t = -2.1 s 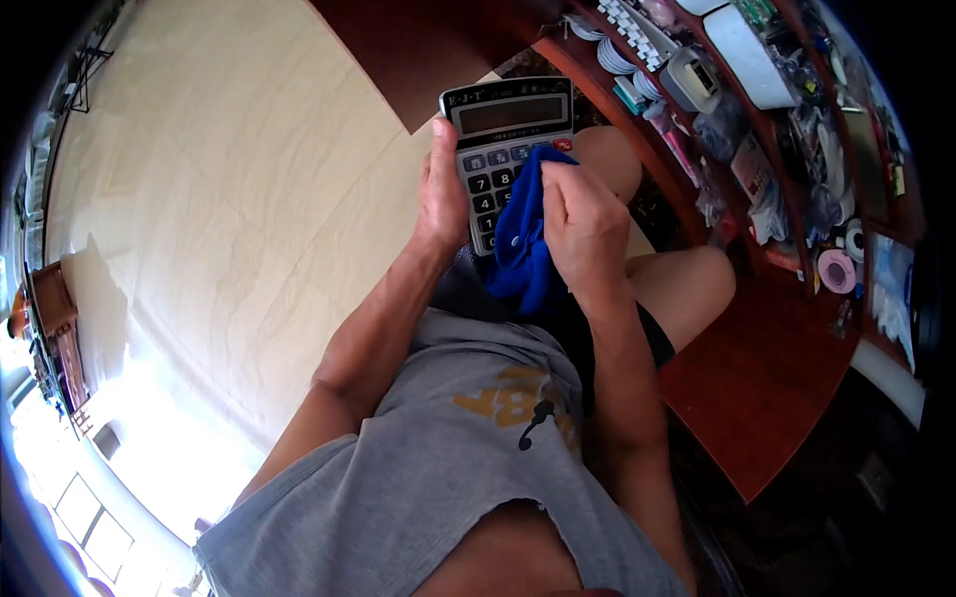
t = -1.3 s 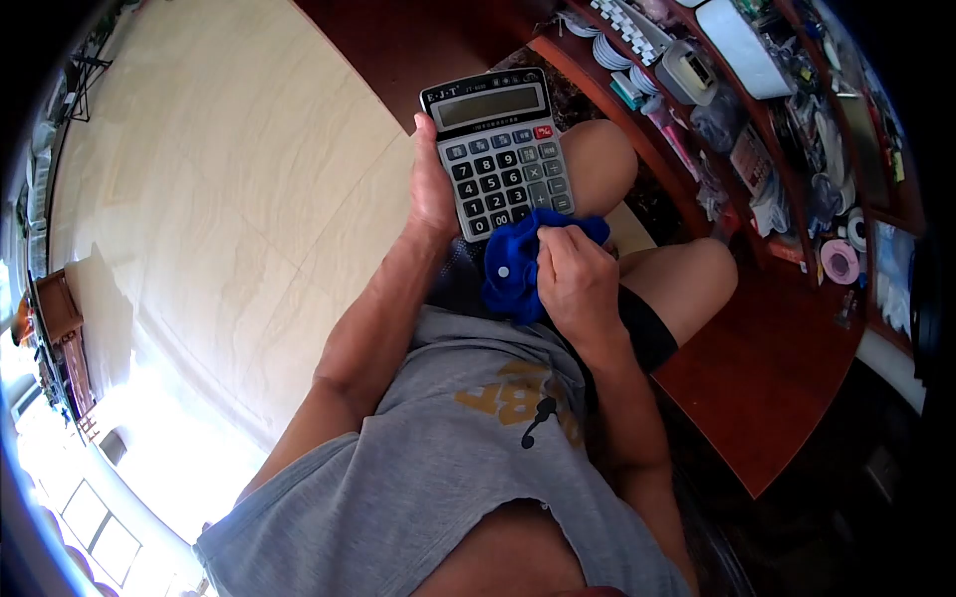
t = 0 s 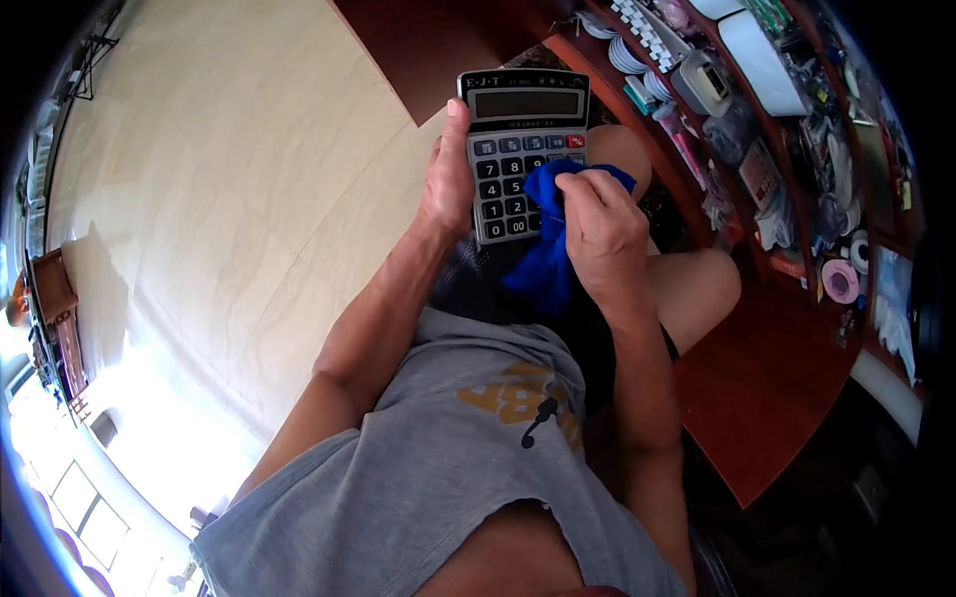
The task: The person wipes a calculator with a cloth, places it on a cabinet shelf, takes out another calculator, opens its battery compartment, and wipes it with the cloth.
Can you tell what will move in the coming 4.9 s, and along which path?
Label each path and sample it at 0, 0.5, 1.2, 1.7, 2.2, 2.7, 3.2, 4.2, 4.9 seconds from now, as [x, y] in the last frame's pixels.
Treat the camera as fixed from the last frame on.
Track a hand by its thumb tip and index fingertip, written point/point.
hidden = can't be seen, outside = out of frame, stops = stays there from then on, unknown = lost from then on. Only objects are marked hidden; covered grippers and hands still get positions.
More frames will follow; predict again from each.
silver and black calculator: [527, 154] [547, 168] [550, 171] [542, 165] [568, 179] [524, 149] [516, 145] [541, 159] [540, 152]
blue cloth: [550, 239] [556, 249] [565, 251] [562, 256] [524, 261] [561, 255] [565, 254] [534, 264] [528, 257]
small black and metal tool: hidden hidden hidden hidden hidden [599, 278] [626, 288] hidden hidden
left hand: [447, 100]/[516, 111] [483, 106]/[541, 128] [476, 107]/[539, 127] [468, 102]/[539, 118] [497, 111]/[556, 131] [437, 92]/[516, 101] [431, 94]/[507, 98] [468, 96]/[533, 113] [464, 89]/[539, 105]
right hand: [574, 190]/[567, 177] [569, 200]/[560, 188] [613, 214]/[600, 193] [598, 224]/[590, 210] [542, 239]/[533, 224] [623, 224]/[615, 204] [619, 243]/[617, 235] [554, 234]/[545, 220] [547, 236]/[535, 221]

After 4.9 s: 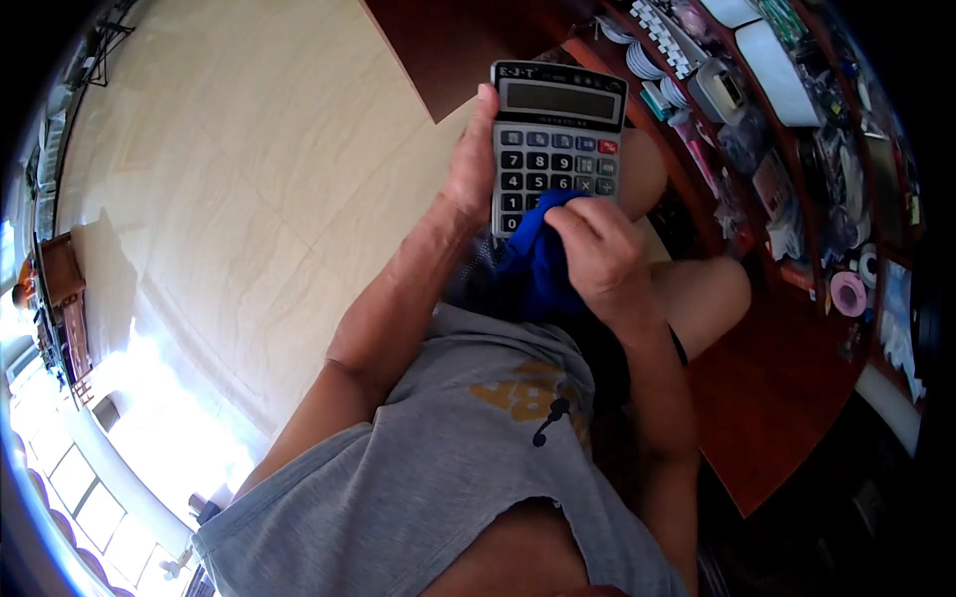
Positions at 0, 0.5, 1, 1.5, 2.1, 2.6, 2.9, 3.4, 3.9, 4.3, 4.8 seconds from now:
silver and black calculator: [556, 151] [527, 138] [512, 125] [510, 120] [513, 125] [569, 138] [570, 136] [512, 110] [519, 120] [528, 127] [542, 139]
blue cloth: [541, 254] [560, 248] [545, 243] [549, 250] [555, 245] [538, 208] [566, 144] [553, 228] [565, 238] [564, 238] [548, 229]
small black and metal tool: hidden hidden hidden [601, 255] [621, 263] [566, 213] [530, 172] [587, 256] [619, 248] [616, 248] [570, 210]
left hand: [483, 85]/[557, 104] [439, 87]/[525, 95] [416, 92]/[495, 82] [413, 88]/[492, 78] [414, 86]/[498, 77] [492, 93]/[577, 111] [486, 92]/[574, 101] [411, 80]/[499, 67] [418, 84]/[503, 75] unknown
right hand: [560, 234]/[550, 218] [600, 227]/[597, 216] [572, 229]/[568, 214] [604, 225]/[608, 208] [600, 216]/[606, 206] [546, 167]/[549, 155] [532, 175]/[534, 167] [574, 234]/[577, 224] [605, 221]/[608, 209] [603, 218]/[606, 207] [575, 190]/[580, 179]

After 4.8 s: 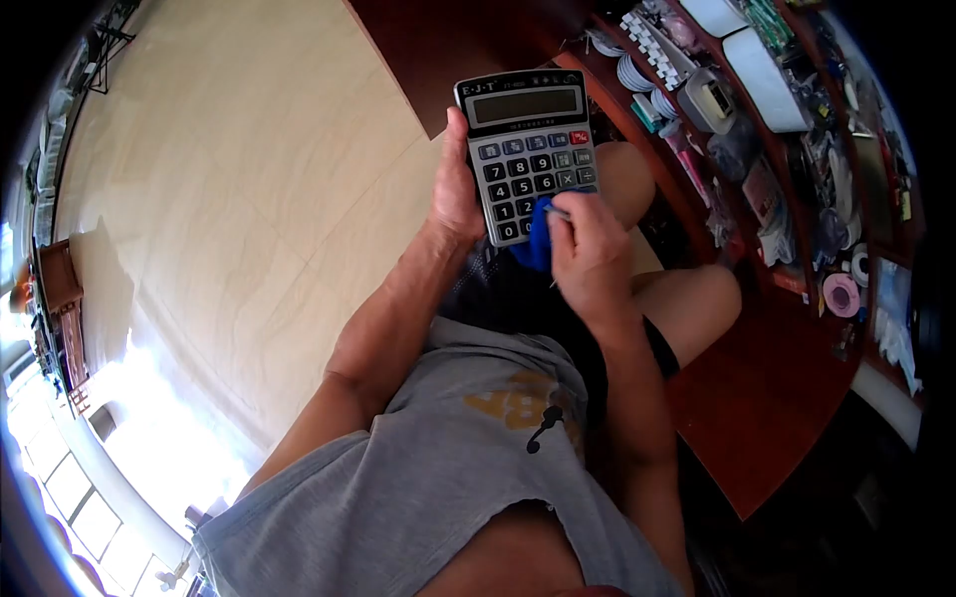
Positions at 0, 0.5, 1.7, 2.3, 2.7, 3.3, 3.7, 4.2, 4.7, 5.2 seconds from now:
silver and black calculator: [532, 155] [556, 165] [532, 150] [498, 139] [496, 136] [522, 144] [532, 148] [522, 147] [512, 145] [518, 152]
blue cloth: [538, 242] [575, 234] [529, 194] [677, 221] [637, 207] [523, 183] [555, 205] [556, 214] [617, 160] [527, 170]
small black and metal tool: [559, 224] [620, 172] [490, 232] [751, 336] [694, 285] [546, 202] [579, 181] [612, 236] [707, 281] [552, 177]
left hand: [446, 107]/[537, 108] [479, 110]/[558, 121] [448, 109]/[534, 110] [407, 108]/[489, 96] [402, 105]/[485, 93] [433, 100]/[513, 103] [467, 114]/[523, 111] [433, 101]/[524, 99] [423, 102]/[512, 94] [447, 111]/[510, 112]
right hand: [563, 204]/[568, 194] [600, 155]/[604, 148] [495, 234]/[499, 226] [784, 246]/[765, 230] [707, 219]/[698, 204] [542, 146]/[536, 127] [550, 141]/[559, 128] [581, 164]/[589, 159] [729, 181]/[725, 162] [544, 144]/[546, 137]

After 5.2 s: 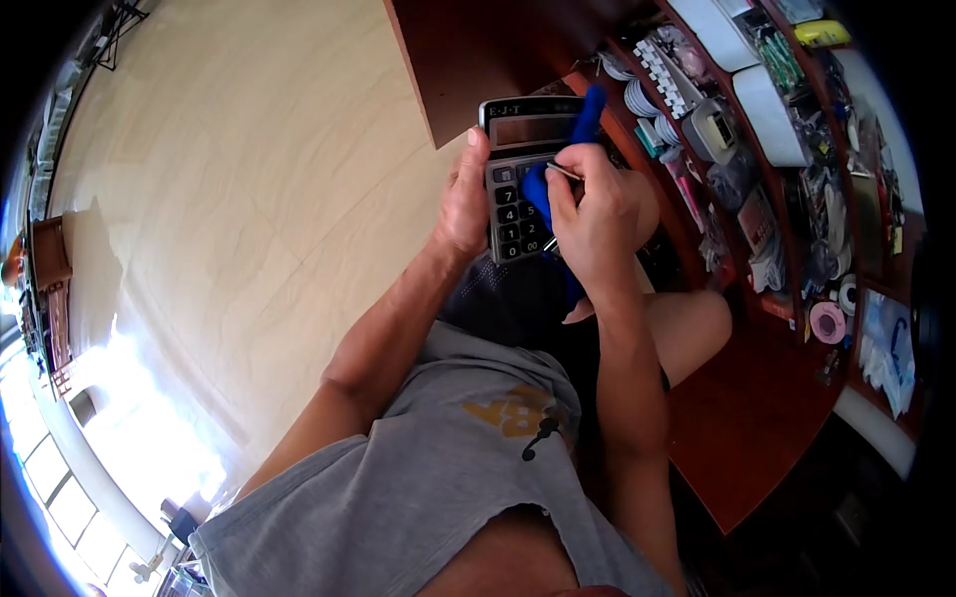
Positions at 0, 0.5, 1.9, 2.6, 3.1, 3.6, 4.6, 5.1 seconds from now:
silver and black calculator: [532, 173] [536, 172] [518, 168] [538, 182] [547, 184] [556, 173] [527, 174] [507, 220]
blue cloth: [544, 194] [546, 187] [598, 211] [562, 192] [542, 191] [537, 187] [752, 136] [485, 130]
small black and metal tool: [565, 201] [559, 224] [629, 241] [586, 258] hidden hidden [826, 296] [728, 244]
left hand: [468, 127]/[527, 133] [484, 132]/[532, 135] [437, 124]/[512, 124] [468, 125]/[537, 136] [482, 130]/[540, 141] [483, 130]/[543, 140] [448, 111]/[526, 124] [465, 119]/[516, 138]
right hand: [560, 169]/[563, 162] [560, 167]/[562, 170] [631, 181]/[636, 176] [572, 194]/[577, 176] [548, 201]/[547, 189] [526, 211]/[526, 197] [858, 187]/[836, 181] [499, 129]/[509, 107]

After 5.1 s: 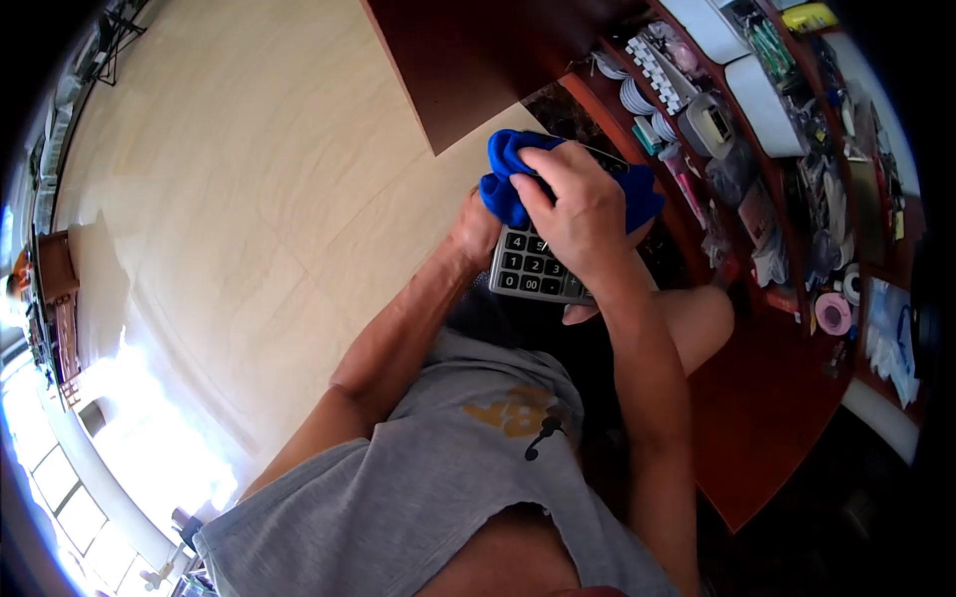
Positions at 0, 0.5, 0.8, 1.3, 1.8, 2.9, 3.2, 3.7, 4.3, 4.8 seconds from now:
silver and black calculator: [535, 246] [552, 262] [565, 248] [552, 236] [542, 222] [536, 220] [547, 223] [546, 182] [566, 162] [560, 202]
blue cloth: [520, 172] [533, 190] [583, 188] [604, 215] [606, 213] [641, 210] [618, 233] [607, 269] [548, 273] [598, 169]
small black and metal tool: [729, 283] [651, 247] [611, 231] [621, 245] hidden [652, 272] [632, 294] [615, 322] [551, 332] [625, 268]
left hand: [494, 152]/[540, 168] [527, 169]/[554, 183] [522, 170]/[563, 196] [504, 167]/[554, 186] [489, 158]/[544, 170] [481, 160]/[534, 167] [485, 149]/[551, 163] [475, 121]/[542, 127] [485, 121]/[562, 118] [502, 141]/[558, 135]
right hand: [532, 171]/[541, 150] [554, 187]/[561, 166] [596, 172]/[607, 157] [613, 197]/[627, 184] [620, 219]/[621, 202] [645, 229]/[659, 208] [619, 234]/[627, 205] [604, 273]/[613, 250] [544, 278]/[571, 253] [642, 196]/[672, 167]

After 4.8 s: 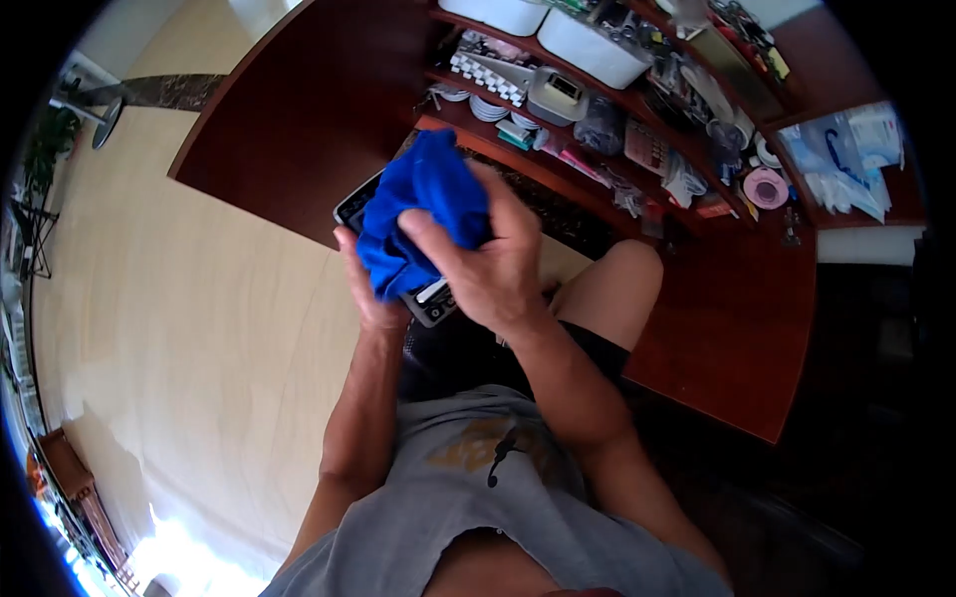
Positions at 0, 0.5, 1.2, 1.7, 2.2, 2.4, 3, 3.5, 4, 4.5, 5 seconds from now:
silver and black calculator: [406, 254] [366, 252] [425, 245] [535, 219] [575, 212] [585, 213] [607, 171] [593, 150] [589, 149] [599, 165] [631, 187]
blue cloth: [418, 209] [458, 318] [441, 334] stops
small black and metal tool: [435, 288] [490, 357] [555, 336] [635, 326] [622, 334] [631, 329] [652, 257] [633, 184] [646, 183] [654, 304] [635, 346]
pink calculator: [647, 148] [647, 148] [647, 148] [647, 148] [647, 148] [647, 148] [647, 148] [647, 148] [645, 156] [671, 241] [651, 284]
left hand: [329, 232]/[383, 197] [300, 252]/[343, 218] [348, 211]/[406, 189] [476, 154]/[529, 164] [523, 147]/[563, 167] [532, 160]/[562, 180] [586, 174]/[582, 170] [571, 156]/[571, 152] [565, 153]/[569, 153] [576, 162]/[582, 165] [619, 176]/[618, 181]
right hand: [412, 222]/[436, 177] [463, 314]/[472, 276] [551, 291]/[543, 280] [630, 263]/[605, 250] [618, 284]/[596, 250] [628, 279]/[611, 249] [655, 209]/[638, 205] [650, 168]/[646, 166] [661, 166]/[658, 165] [671, 281]/[666, 276] [651, 325]/[646, 319]

